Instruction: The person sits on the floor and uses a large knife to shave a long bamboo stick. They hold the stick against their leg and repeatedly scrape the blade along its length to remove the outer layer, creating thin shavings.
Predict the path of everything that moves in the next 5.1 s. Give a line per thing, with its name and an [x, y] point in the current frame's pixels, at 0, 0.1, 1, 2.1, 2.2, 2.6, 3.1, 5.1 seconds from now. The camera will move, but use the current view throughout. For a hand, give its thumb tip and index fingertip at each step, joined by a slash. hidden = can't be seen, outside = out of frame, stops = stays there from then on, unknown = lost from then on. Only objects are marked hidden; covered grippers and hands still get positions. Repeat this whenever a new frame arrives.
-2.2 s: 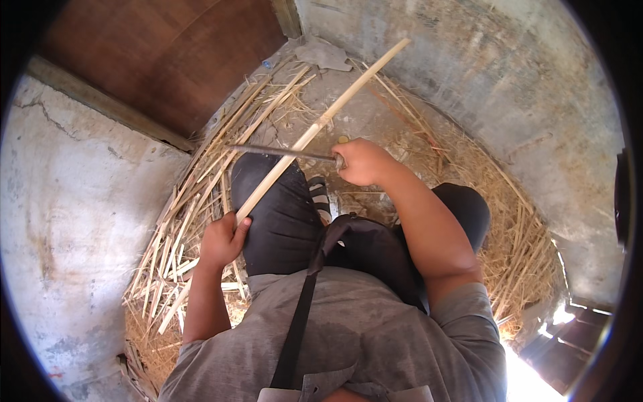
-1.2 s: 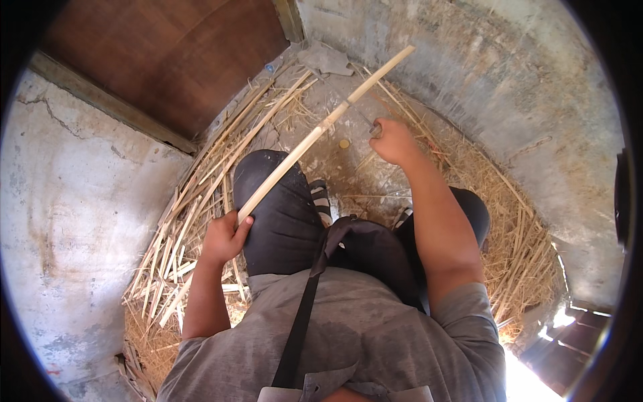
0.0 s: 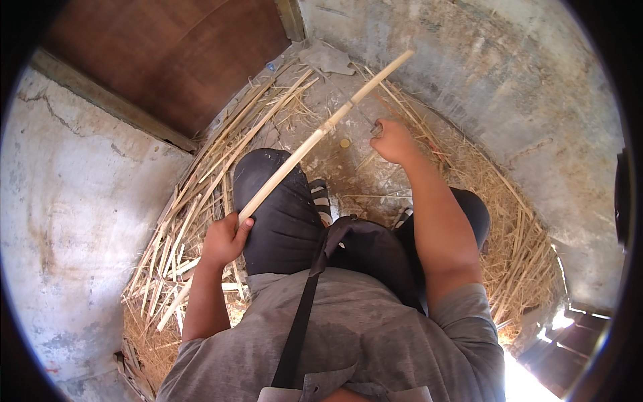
large metal knife: [353, 104] [339, 111] [312, 124] [309, 122] [308, 123] [338, 109] [348, 103] [292, 146]
right hand: [373, 140]/[374, 129] [369, 147]/[369, 134] [357, 154]/[357, 139] [351, 160]/[351, 142] [353, 157]/[352, 141] [364, 146]/[367, 132] [368, 140]/[373, 126] [342, 167]/[340, 152]

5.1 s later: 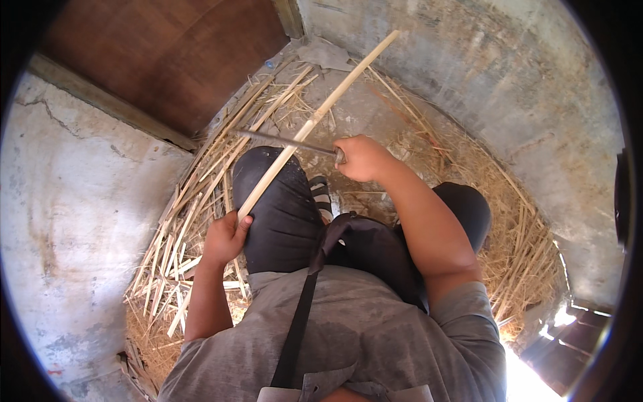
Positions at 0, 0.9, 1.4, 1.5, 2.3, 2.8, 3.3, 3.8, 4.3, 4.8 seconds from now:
large metal knife: [292, 143] [349, 95] [324, 114] [337, 109] [337, 102] [353, 89] [310, 116] [350, 95] [315, 117] [281, 164]
right hand: [343, 163]/[341, 148] [364, 138]/[371, 122] [358, 150]/[362, 132] [362, 145]/[366, 128] [355, 143]/[363, 127] [363, 134]/[374, 121] [353, 150]/[356, 137] [367, 137]/[371, 124] [356, 149]/[359, 134] [337, 174]/[336, 160]

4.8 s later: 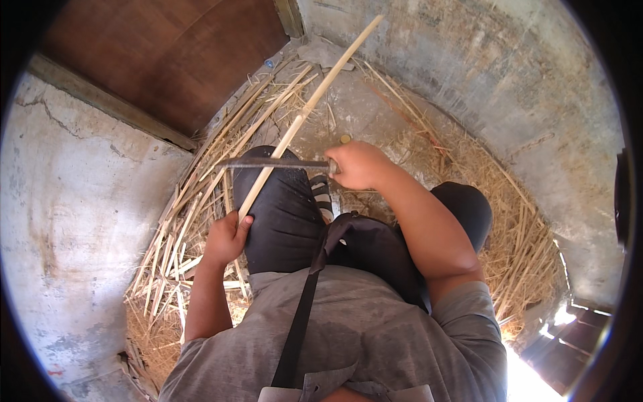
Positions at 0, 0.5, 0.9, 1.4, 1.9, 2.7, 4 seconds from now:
large metal knife: [281, 163] [300, 137] [336, 107] [299, 137] [292, 137] [329, 109] [314, 117]
right hand: [337, 174]/[336, 160] [344, 164]/[342, 149] [360, 145]/[363, 129] [342, 162]/[343, 146] [339, 166]/[340, 152] [355, 149]/[361, 133] [351, 152]/[356, 135]

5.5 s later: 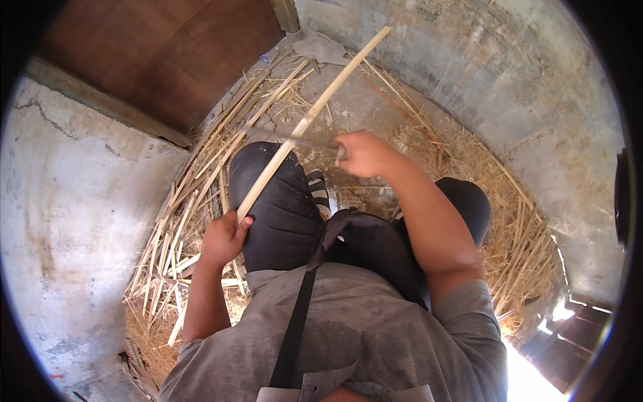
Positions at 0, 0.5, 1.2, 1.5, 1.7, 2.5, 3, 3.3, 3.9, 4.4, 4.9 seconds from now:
large metal knife: [296, 140] [306, 123] [280, 155] [347, 97] [336, 100] [284, 155] [285, 156] [336, 103] [335, 101] [334, 105] [291, 145]
left hand: [253, 219]/[236, 228] [253, 218]/[235, 228] [252, 220]/[231, 229] [252, 219]/[231, 227] [251, 220]/[231, 226] [241, 228]/[232, 229] [240, 220]/[232, 226] [243, 216]/[236, 226] stops
right hand: [341, 162]/[343, 145] [347, 153]/[350, 136] [329, 170]/[331, 155] [363, 136]/[368, 124] [360, 138]/[366, 125] [339, 168]/[335, 150] [335, 169]/[334, 153] [356, 142]/[361, 129] [357, 140]/[361, 130] [351, 141]/[357, 132] [335, 161]/[335, 150]

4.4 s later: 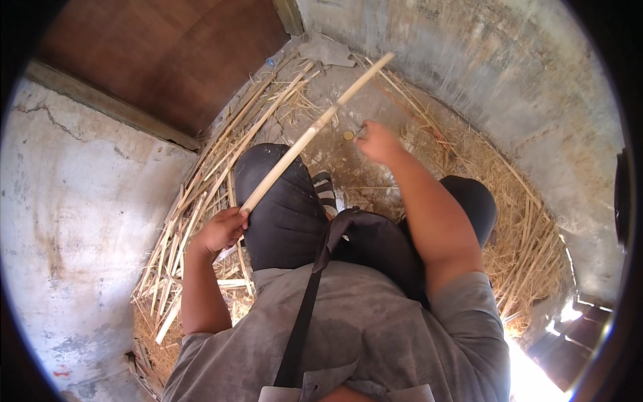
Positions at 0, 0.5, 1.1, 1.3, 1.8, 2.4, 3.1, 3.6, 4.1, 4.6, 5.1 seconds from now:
large metal knife: [336, 106] [295, 146] [284, 165] [340, 99] [315, 119] [314, 120] [335, 104] [288, 155] [287, 149] [322, 117] [342, 106]
right hand: [354, 141]/[360, 132] [338, 161]/[338, 150] [335, 170]/[331, 156] [362, 140]/[365, 129] [351, 153]/[348, 139] [352, 152]/[349, 139] [362, 141]/[362, 128] [339, 167]/[335, 149] [338, 165]/[336, 153] [355, 148]/[355, 133] [361, 140]/[366, 125]

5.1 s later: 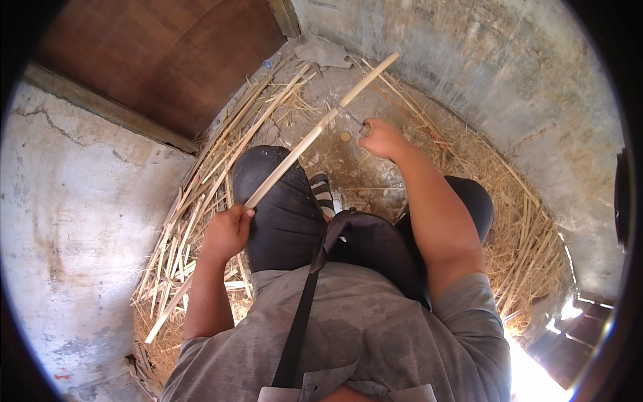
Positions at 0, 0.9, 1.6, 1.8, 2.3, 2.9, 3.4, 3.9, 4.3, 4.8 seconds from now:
large metal knife: [338, 108] [279, 165] [281, 162] [339, 101] [307, 128] [294, 148] [291, 145] [329, 109] [283, 151] [298, 136]
right hand: [357, 141]/[362, 126] [335, 172]/[331, 158] [334, 169]/[331, 155] [362, 137]/[364, 124] [345, 156]/[345, 141] [339, 165]/[340, 148] [338, 165]/[336, 149] [357, 144]/[362, 127] [336, 168]/[332, 151] [338, 162]/[338, 147]

